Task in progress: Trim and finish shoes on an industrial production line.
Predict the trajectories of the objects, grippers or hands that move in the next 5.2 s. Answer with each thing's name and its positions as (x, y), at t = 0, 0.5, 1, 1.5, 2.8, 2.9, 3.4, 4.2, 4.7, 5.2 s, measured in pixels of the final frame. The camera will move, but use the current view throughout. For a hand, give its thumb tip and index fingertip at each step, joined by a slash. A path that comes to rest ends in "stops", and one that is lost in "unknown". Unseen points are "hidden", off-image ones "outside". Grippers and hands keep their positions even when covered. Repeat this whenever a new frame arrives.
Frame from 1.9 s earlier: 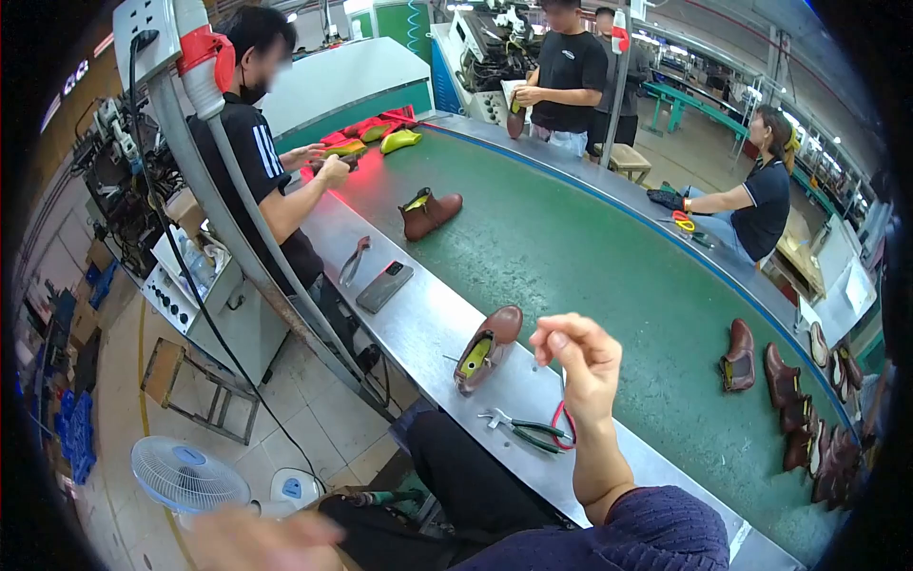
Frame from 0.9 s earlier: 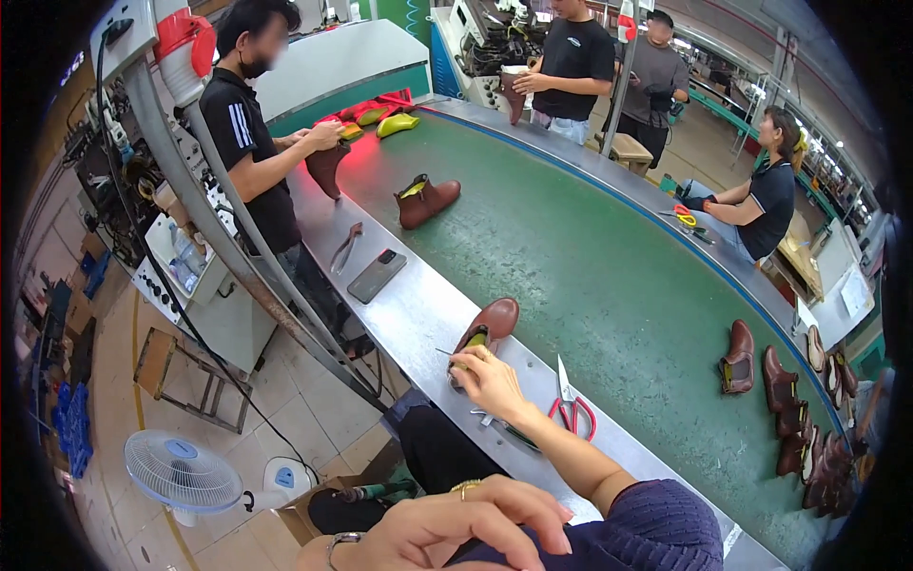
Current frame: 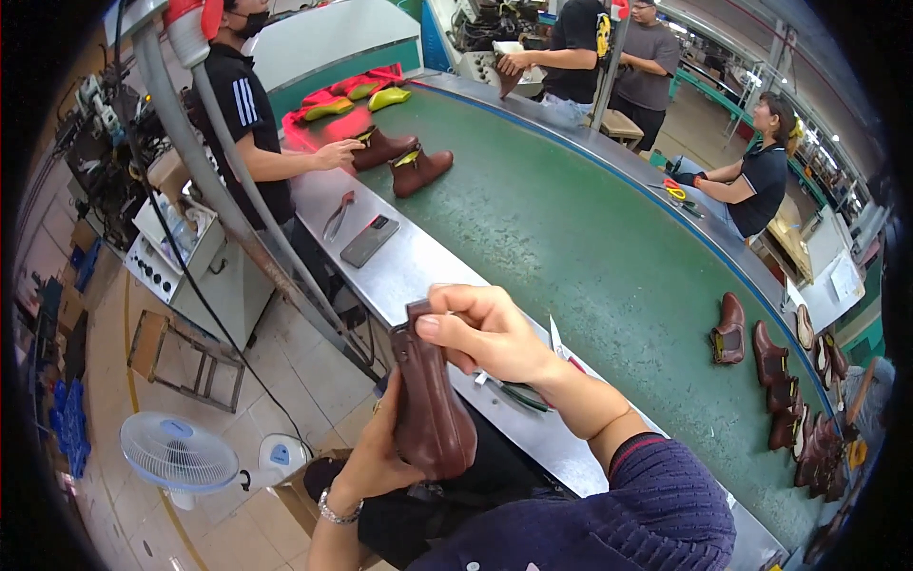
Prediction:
brown leather ankle boot: (429, 403) (379, 400) (395, 384) (446, 322) (454, 299) (451, 307) (402, 353) (350, 490) (353, 481) (347, 483)
green-handled lasting pliers: (514, 391) (514, 391) (514, 391) (514, 391) (514, 391) (514, 391) (514, 391) (434, 404) (304, 464) (276, 459)
right hand: (420, 323)/(425, 341) (355, 321)/(363, 343) (396, 358)/(382, 313) (471, 367)/(456, 309) (477, 343)/(474, 292) (475, 347)/(472, 296) (457, 393)/(448, 339) (473, 411)/(456, 375) (382, 465)/(361, 433) (346, 451)/(349, 436)

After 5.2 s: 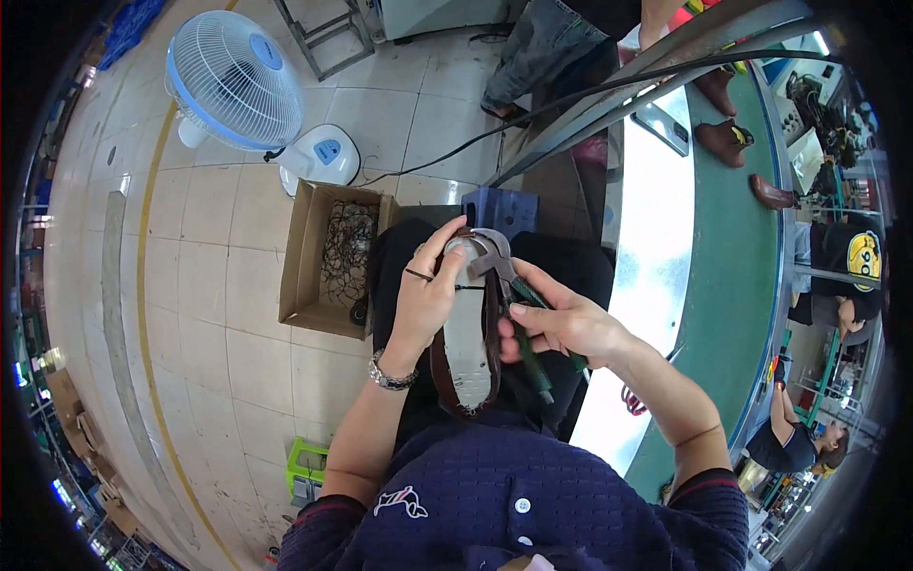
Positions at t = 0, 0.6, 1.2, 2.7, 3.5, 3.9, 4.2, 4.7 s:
brown leather ankle boot: (466, 325) (466, 324) (468, 321) (462, 353) (462, 353) (462, 353) (462, 353) (468, 327)
green-handled lasting pliers: (512, 297) (514, 298) (491, 271) (501, 266) (640, 292) stops
red-handled scissors: (635, 397) (635, 397) (635, 397) hidden hidden hidden (655, 384) (646, 398)
left hand: (459, 248)/(463, 222) (453, 241)/(461, 221) (451, 245)/(456, 222) (509, 460)/(547, 405) outside outside (463, 412)/(473, 387) (457, 285)/(435, 246)
right hand: (515, 303)/(504, 269) (508, 319)/(506, 267) (501, 292)/(489, 228) (506, 268)/(505, 203) (627, 294)/(647, 277) (643, 342)/(664, 329) (627, 377)/(647, 367) (641, 387)/(642, 382)

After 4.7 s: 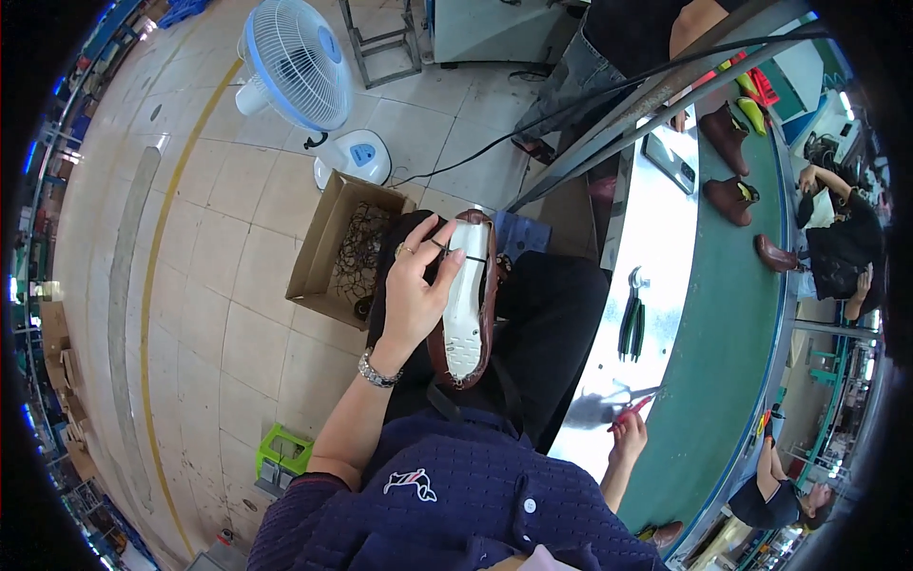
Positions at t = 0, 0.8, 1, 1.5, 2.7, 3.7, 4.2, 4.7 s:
brown leather ankle boot: (466, 300) (469, 300) (471, 297) (468, 299) (515, 266) (531, 250) (531, 257) (525, 252)
green-handled lasting pliers: (633, 311) (633, 311) (633, 311) (633, 311) (636, 298) (605, 281) (595, 287) (620, 264)
red-handled scissors: (632, 411) (487, 343) (505, 339) (643, 406) (636, 433) stops
left hand: (463, 257)/(449, 220) (450, 250)/(449, 239) (448, 250)/(449, 239) (450, 245)/(453, 231) (566, 284)/(562, 247) (556, 236)/(545, 202) (524, 288)/(549, 230) (527, 281)/(542, 234)
right hand: (628, 412)/(630, 409) (518, 341)/(492, 390) (508, 346)/(503, 382) (644, 402)/(645, 403) (628, 309)/(640, 304) (578, 291)/(580, 250) (573, 309)/(581, 263) (599, 284)/(604, 228)

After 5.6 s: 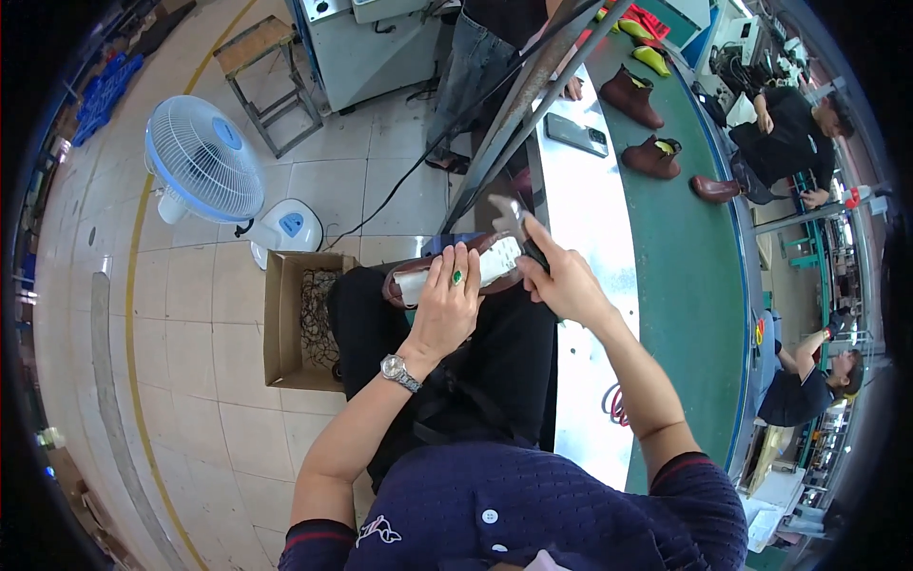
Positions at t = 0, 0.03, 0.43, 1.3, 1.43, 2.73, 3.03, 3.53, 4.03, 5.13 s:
brown leather ankle boot: (459, 271) (461, 271) (464, 269) (463, 268) (464, 267) (477, 256) (469, 258) (413, 340) (414, 338) (414, 349)
green-handled lasting pliers: (525, 240) (529, 238) (509, 258) (493, 260) (487, 246) (442, 252) (435, 261) (456, 329) (435, 354) (396, 300)
left hand: (480, 295)/(475, 251) (480, 295)/(474, 252) (483, 292)/(476, 257) (448, 292)/(443, 252) (448, 294)/(447, 253) (428, 305)/(421, 261) (419, 309)/(411, 260) (413, 357)/(374, 311) (388, 356)/(384, 342) (409, 326)/(400, 292)
right hand: (522, 271)/(521, 230) (518, 271)/(519, 230) (515, 273)/(511, 223) (504, 279)/(493, 221) (493, 278)/(494, 218) (464, 312)/(449, 240) (452, 308)/(449, 248) (463, 357)/(454, 311) (465, 380)/(422, 331) (425, 321)/(377, 282)

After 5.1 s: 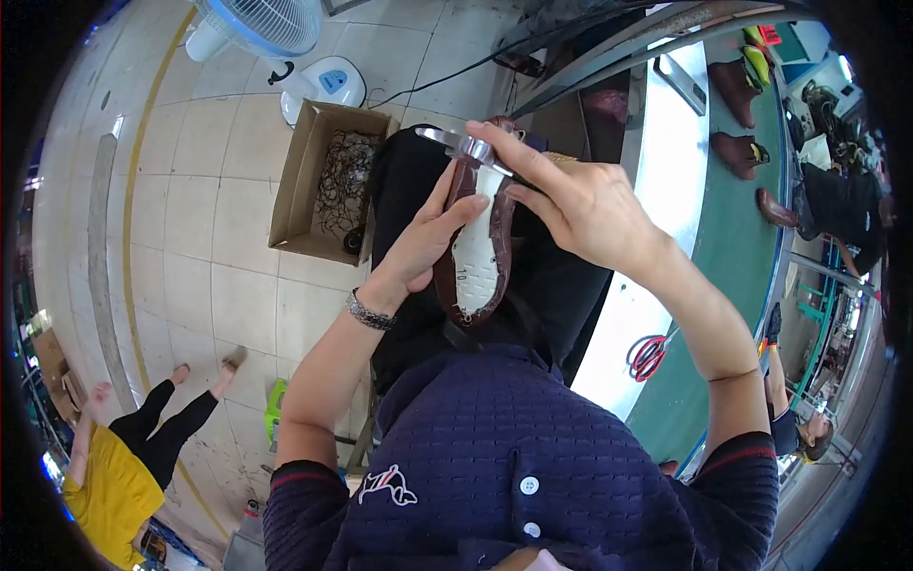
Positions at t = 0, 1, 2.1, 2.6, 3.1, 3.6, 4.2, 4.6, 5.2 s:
brown leather ankle boot: (476, 228) (480, 223) (494, 216) (504, 270) (519, 253) (547, 235) (514, 241) (521, 223) (506, 242)
green-handled lasting pliers: (492, 158) (479, 207) (615, 263) (554, 334) (567, 325) (672, 276) (651, 290) (555, 270) (620, 273)
left hand: (485, 199)/(472, 159) (456, 224)/(449, 191) (510, 260)/(480, 168) (489, 340)/(486, 213) (522, 301)/(510, 229) (535, 279)/(548, 211) (518, 281)/(515, 212) (518, 279)/(510, 208) (517, 288)/(486, 219)
right hand: (516, 195)/(479, 128) (511, 241)/(472, 172) (625, 258)/(598, 245) (552, 331)/(536, 337) (558, 316)/(544, 332) (663, 299)/(668, 251) (593, 314)/(636, 266) (565, 314)/(577, 254) (602, 305)/(629, 255)

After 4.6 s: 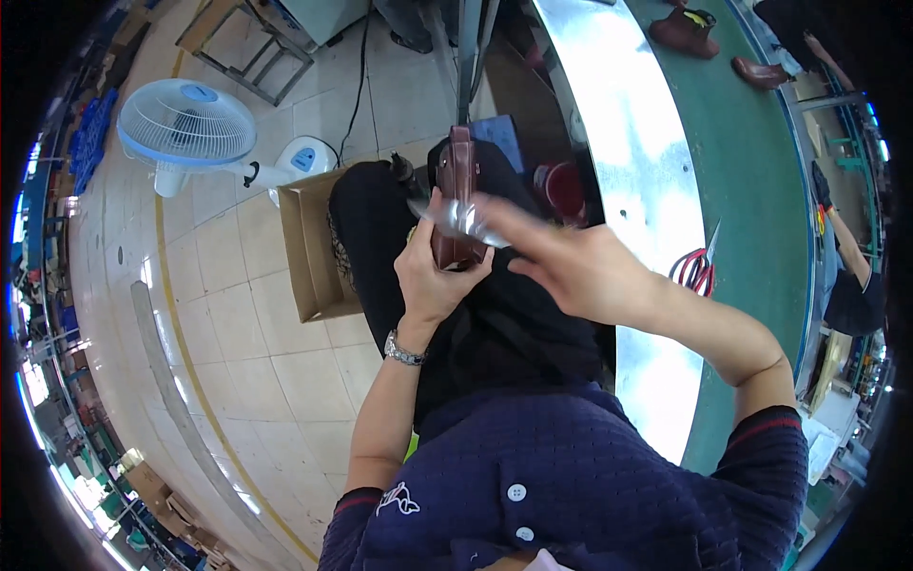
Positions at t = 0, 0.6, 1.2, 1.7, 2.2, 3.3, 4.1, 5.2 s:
brown leather ankle boot: (458, 200) (443, 225) (467, 266) (470, 272) (467, 257) (469, 266) (495, 241) (726, 198)
green-handled lasting pliers: (478, 226) (579, 194) (643, 196) stops
left hand: (488, 256)/(439, 192) (482, 264)/(410, 213) (501, 307)/(439, 249) (486, 310)/(458, 215) (494, 285)/(444, 218) (422, 222)/(459, 211) (412, 169)/(518, 161) (553, 218)/(545, 213)
right hand: (523, 267)/(480, 196) (578, 238)/(578, 170) (538, 286)/(537, 229) (485, 337)/(490, 265) (478, 321)/(490, 246) (476, 331)/(492, 258) (499, 328)/(528, 271) (790, 199)/(779, 185)

